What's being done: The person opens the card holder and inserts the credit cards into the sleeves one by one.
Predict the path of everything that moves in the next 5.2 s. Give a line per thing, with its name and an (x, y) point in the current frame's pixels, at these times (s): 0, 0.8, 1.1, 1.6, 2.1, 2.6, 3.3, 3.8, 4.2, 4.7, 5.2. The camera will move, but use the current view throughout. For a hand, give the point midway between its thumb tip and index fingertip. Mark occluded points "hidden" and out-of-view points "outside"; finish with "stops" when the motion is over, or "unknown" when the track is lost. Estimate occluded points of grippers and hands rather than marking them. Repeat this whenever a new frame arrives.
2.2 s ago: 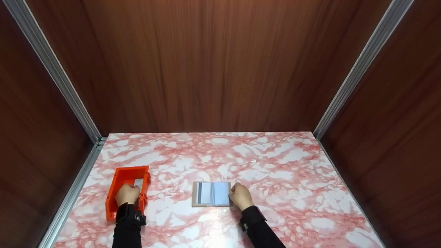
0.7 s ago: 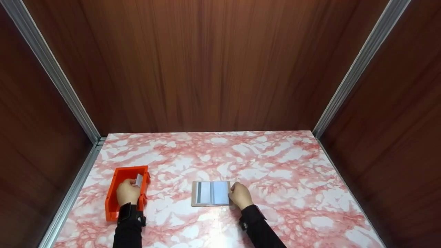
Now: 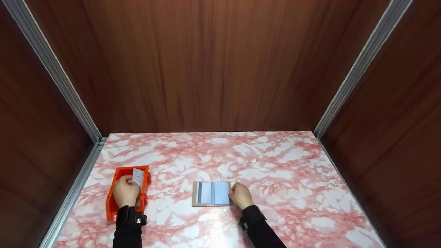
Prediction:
light grey patterned credit card: (138, 178) (136, 175) (139, 171) (153, 168) (175, 174) (186, 181) (203, 189) (207, 192) stops
left hand: (135, 178) (133, 174) (136, 171) (150, 168) (171, 173) (184, 180) (200, 186) (204, 188) stops

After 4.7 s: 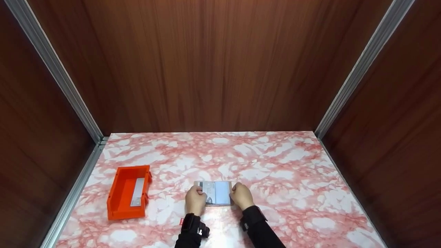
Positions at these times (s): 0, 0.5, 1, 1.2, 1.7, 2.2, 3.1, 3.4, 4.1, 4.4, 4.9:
light grey patterned credit card: (209, 192) (210, 192) (211, 192) (212, 192) (215, 193) (219, 193) stops
left hand: (206, 189) (207, 189) (208, 190) (209, 190) (212, 189) (216, 189) (218, 190) (218, 189) (202, 186) (198, 187) (198, 187)

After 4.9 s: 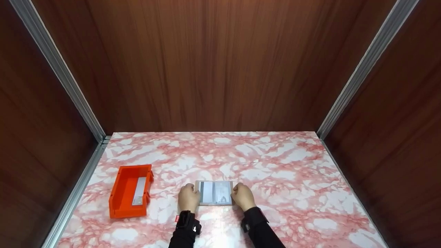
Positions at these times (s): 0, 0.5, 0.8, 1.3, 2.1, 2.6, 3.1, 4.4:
right hand: (237, 190) (237, 190) (237, 189) (234, 182) (231, 179) (231, 179) (231, 177) (216, 178)

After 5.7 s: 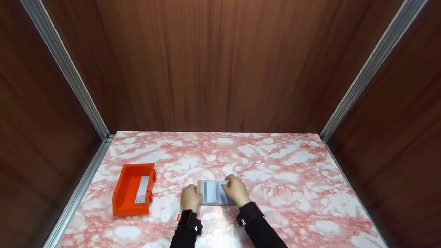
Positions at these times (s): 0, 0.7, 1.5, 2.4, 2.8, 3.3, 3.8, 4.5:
left hand: (202, 189) (202, 189) (202, 189) (192, 182) (179, 174) (159, 168) (141, 170) (142, 179)
right hand: (227, 180) (234, 189) (236, 194) stops

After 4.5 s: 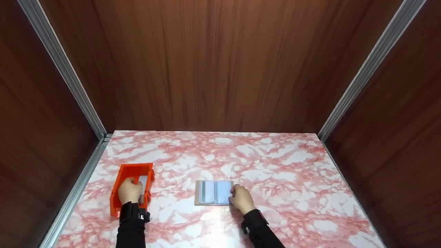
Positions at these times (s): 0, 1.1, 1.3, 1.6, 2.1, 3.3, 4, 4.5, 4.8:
white credit card with black stripe: (143, 183) (142, 183) (142, 183) (142, 182) (142, 181) (138, 180) (136, 172) (146, 167) (157, 168)
left hand: (140, 179) (142, 185) (142, 184) (142, 184) (140, 182) (136, 181) (132, 172) (143, 169) (153, 169)

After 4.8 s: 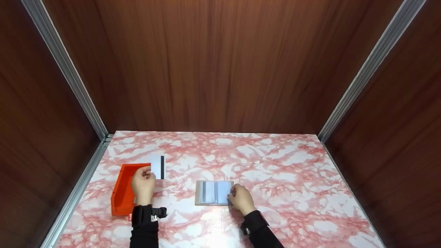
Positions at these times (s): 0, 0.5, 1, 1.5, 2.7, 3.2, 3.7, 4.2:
white credit card with black stripe: (158, 167) (179, 168) (197, 174) (207, 179) (218, 183) (221, 183) (222, 187) (222, 188)
left hand: (154, 169) (175, 170) (193, 175) (203, 180) (213, 183) (204, 184) (201, 186) (201, 188)
right hand: (234, 192) (233, 182) (230, 176) (226, 177) (227, 178) (231, 179) (231, 182) (231, 183)

